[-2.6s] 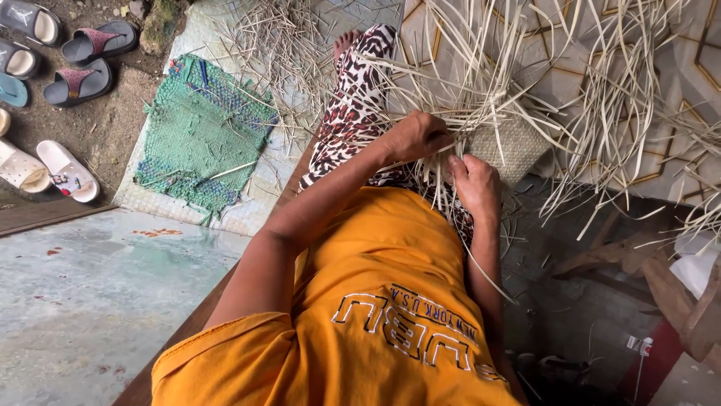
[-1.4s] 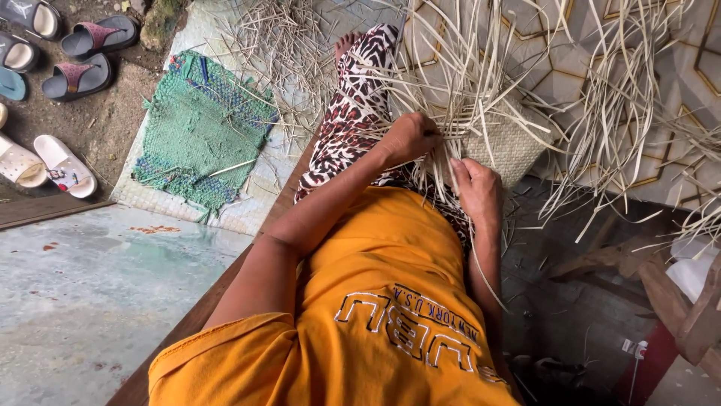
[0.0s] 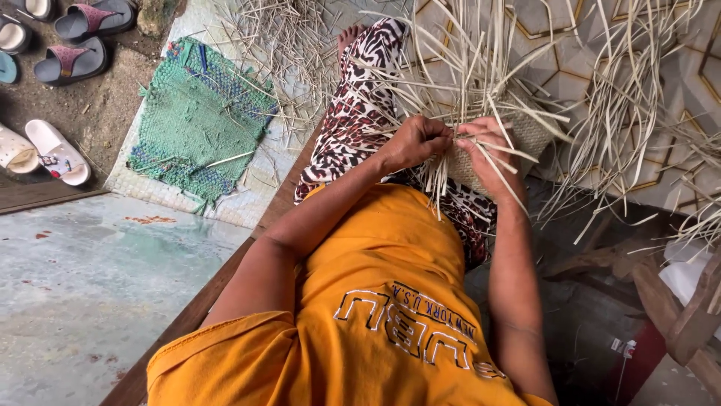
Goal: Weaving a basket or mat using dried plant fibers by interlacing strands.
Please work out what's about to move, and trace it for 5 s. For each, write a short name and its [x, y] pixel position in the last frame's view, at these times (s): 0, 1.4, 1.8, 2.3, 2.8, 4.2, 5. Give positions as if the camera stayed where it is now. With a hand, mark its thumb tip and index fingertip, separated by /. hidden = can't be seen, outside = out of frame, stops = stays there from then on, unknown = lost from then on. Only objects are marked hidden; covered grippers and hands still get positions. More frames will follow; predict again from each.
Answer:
partly woven straw basket with loose strands: [487, 138] [501, 138] [502, 140] [494, 136] [499, 136] [496, 141] [499, 136]
left hand: [448, 142]/[452, 148] [453, 136]/[458, 141] [462, 140]/[466, 142] [461, 134]/[463, 138] [467, 144]/[461, 151] [471, 142]/[469, 146] [477, 136]/[475, 142]
right hand: [456, 140]/[459, 140] [459, 145]/[462, 140] [471, 135]/[471, 135] [466, 137]/[468, 140] [477, 133]/[478, 132] [478, 147]/[492, 130] [497, 125]/[503, 120]

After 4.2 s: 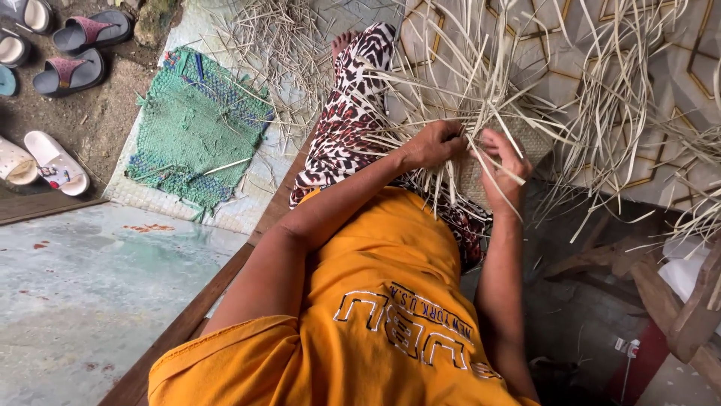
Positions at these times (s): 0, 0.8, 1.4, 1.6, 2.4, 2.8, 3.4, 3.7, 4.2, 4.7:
left hand: [464, 145]/[463, 150] [470, 139]/[469, 145] [469, 145]/[466, 155] [470, 144]/[467, 154] [473, 137]/[472, 150] [472, 145]/[471, 140] [471, 136]/[465, 120] [469, 133]/[469, 138] [475, 122]/[452, 135] [444, 132]/[442, 130]
right hand: [472, 150]/[485, 133] [490, 128]/[495, 124] [487, 133]/[487, 123] [482, 136]/[484, 130] [580, 164]/[521, 159] [488, 146]/[482, 138] [481, 134]/[482, 131] [472, 157]/[473, 153] [436, 174]/[436, 161] [435, 182]/[438, 165]

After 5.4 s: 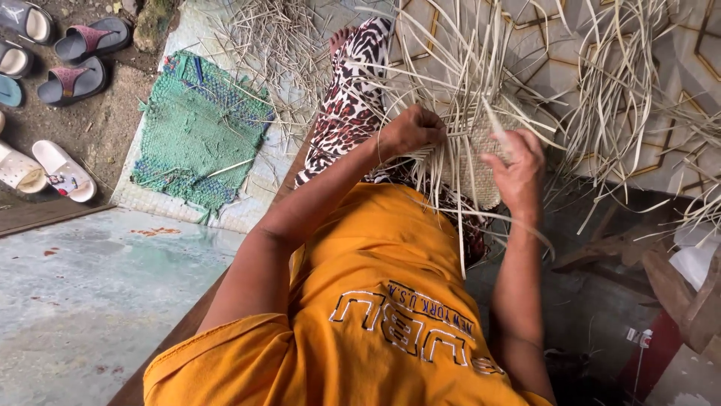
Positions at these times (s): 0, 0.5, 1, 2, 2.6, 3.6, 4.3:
partly woven straw basket with loose strands: [482, 142] [484, 145] [482, 142] [493, 134] stops
left hand: [443, 139]/[445, 144] [444, 146]/[449, 146] [439, 138]/[442, 136] [456, 137]/[462, 134] [459, 141]/[458, 144] [469, 127]/[463, 140] [470, 137]/[463, 146]
right hand: [484, 155]/[494, 136] [461, 142]/[466, 131] [455, 135]/[457, 130] [465, 126]/[469, 121] [473, 125]/[477, 121] [477, 136]/[472, 138] [479, 125]/[484, 117]

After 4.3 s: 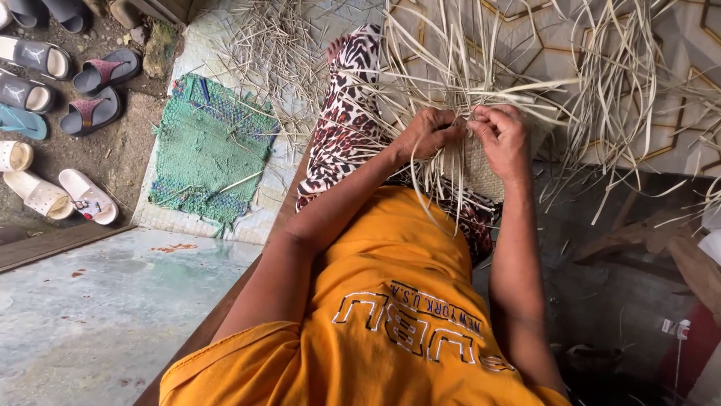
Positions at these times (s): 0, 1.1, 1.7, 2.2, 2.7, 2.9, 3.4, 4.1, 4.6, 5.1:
left hand: [461, 133]/[455, 142] [459, 115]/[453, 131] [460, 133]/[456, 142] [465, 134]/[463, 140] [468, 133]/[463, 137] [463, 132]/[465, 139] [468, 130]/[464, 138] [475, 140]/[471, 148] [467, 125]/[454, 143] [465, 130]/[456, 136]
right hand: [471, 120]/[476, 111] [443, 165]/[450, 158] [475, 121]/[471, 111] [476, 115]/[481, 117] [476, 123]/[477, 120] [476, 124]/[478, 120] [477, 118]/[480, 117] [486, 115]/[484, 116] [509, 131]/[510, 123] [481, 131]/[479, 124]

